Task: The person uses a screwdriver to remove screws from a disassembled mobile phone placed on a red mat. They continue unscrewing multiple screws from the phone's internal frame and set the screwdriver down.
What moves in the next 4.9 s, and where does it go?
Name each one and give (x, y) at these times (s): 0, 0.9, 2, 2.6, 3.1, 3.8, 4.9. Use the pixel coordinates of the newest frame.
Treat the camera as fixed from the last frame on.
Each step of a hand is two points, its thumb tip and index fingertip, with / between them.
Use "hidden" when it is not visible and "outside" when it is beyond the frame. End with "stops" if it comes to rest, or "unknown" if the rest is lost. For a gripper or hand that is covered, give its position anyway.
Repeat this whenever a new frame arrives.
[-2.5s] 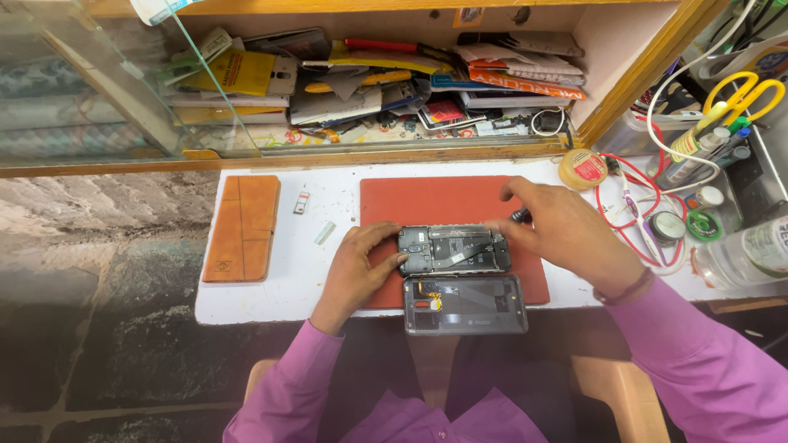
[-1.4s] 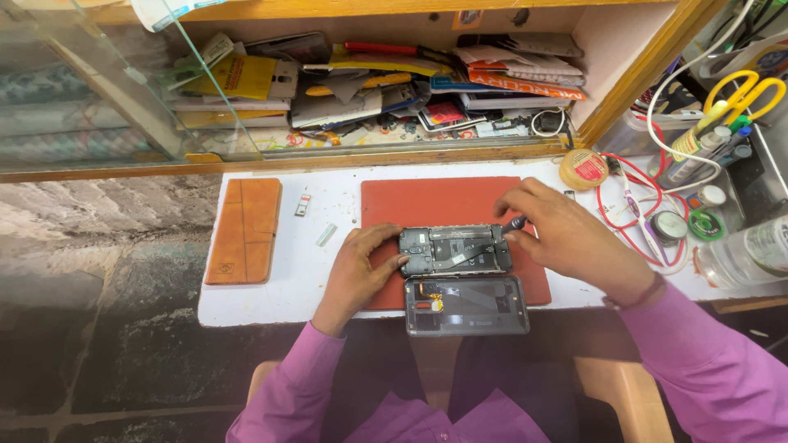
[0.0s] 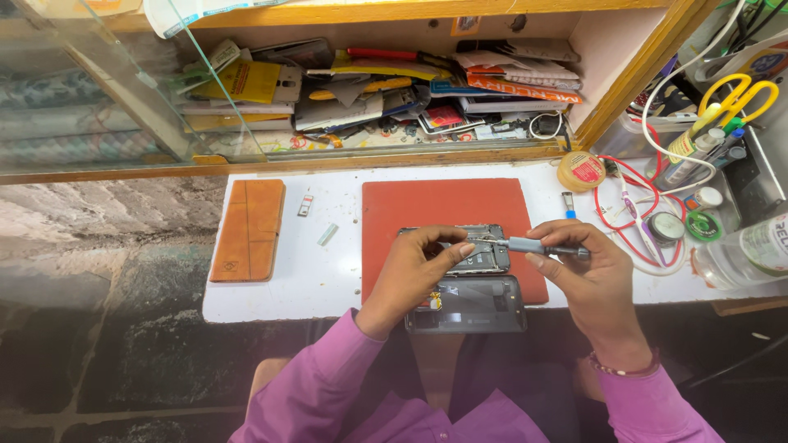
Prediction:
grey and black precision screwdriver: (527, 245) (531, 242) (533, 215) (513, 208) stops
left hand: (466, 248)/(465, 240) (456, 250)/(458, 239) (404, 265)/(401, 234) stops
right hand: (536, 260)/(548, 243) (539, 252)/(552, 233) (524, 218)/(534, 197) (500, 196)/(517, 190) (504, 202)/(516, 192) (501, 205)/(513, 192) (498, 207)/(506, 185)

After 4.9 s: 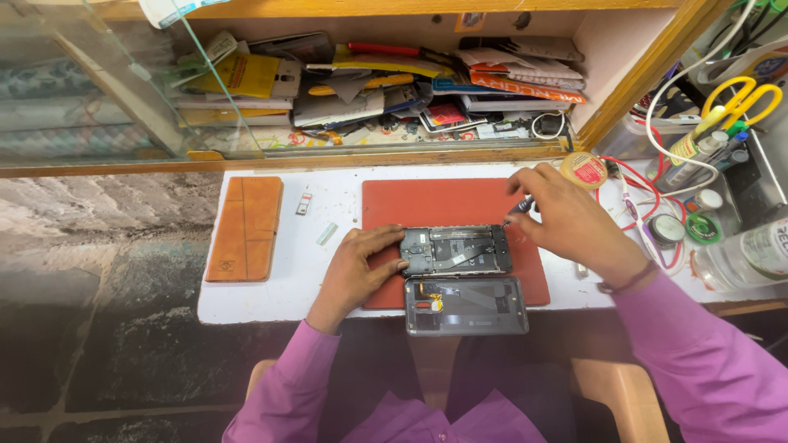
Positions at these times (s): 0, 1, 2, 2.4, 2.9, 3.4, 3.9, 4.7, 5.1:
grey and black precision screwdriver: (520, 209) (543, 225) (539, 219) (537, 225) (537, 225) (535, 223) (534, 222) (504, 207) (505, 206)
left hand: (404, 265)/(401, 233) (405, 261)/(401, 233) (409, 269)/(402, 226) (411, 272)/(398, 226) (412, 273)/(399, 225) (413, 273)/(398, 225) (413, 272)/(397, 225) (410, 268)/(389, 217) (411, 269)/(390, 217)
right hand: (503, 209)/(512, 187) (543, 232)/(549, 222) (538, 226)/(545, 202) (537, 233)/(544, 208) (539, 233)/(544, 211) (537, 230)/(542, 208) (535, 230)/(540, 207) (490, 192)/(499, 180) (492, 196)/(504, 182)

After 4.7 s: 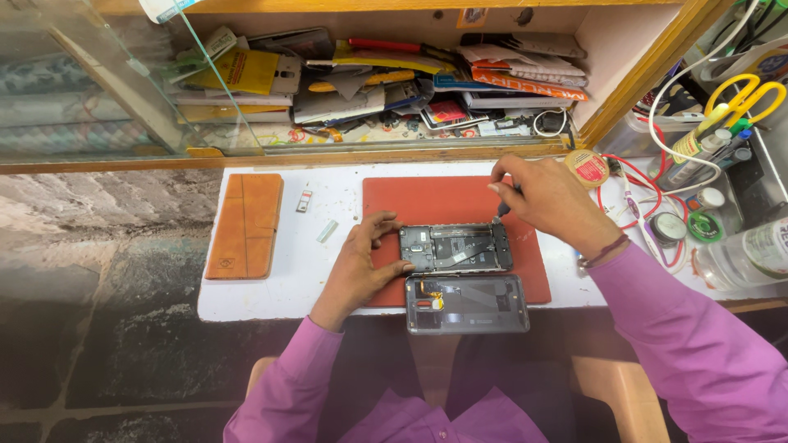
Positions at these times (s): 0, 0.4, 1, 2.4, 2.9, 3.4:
grey and black precision screwdriver: (506, 206) (506, 204) (510, 204) (510, 205) (523, 214) (553, 234)
left hand: (411, 266)/(389, 215) (412, 267)/(391, 215) (411, 267)/(390, 214) (410, 268)/(390, 212) (411, 267)/(394, 218) (448, 240)/(448, 229)
right hand: (491, 191)/(501, 179) (494, 195)/(506, 181) (500, 204)/(505, 183) (496, 212)/(506, 186) (532, 220)/(523, 204) (560, 247)/(575, 228)

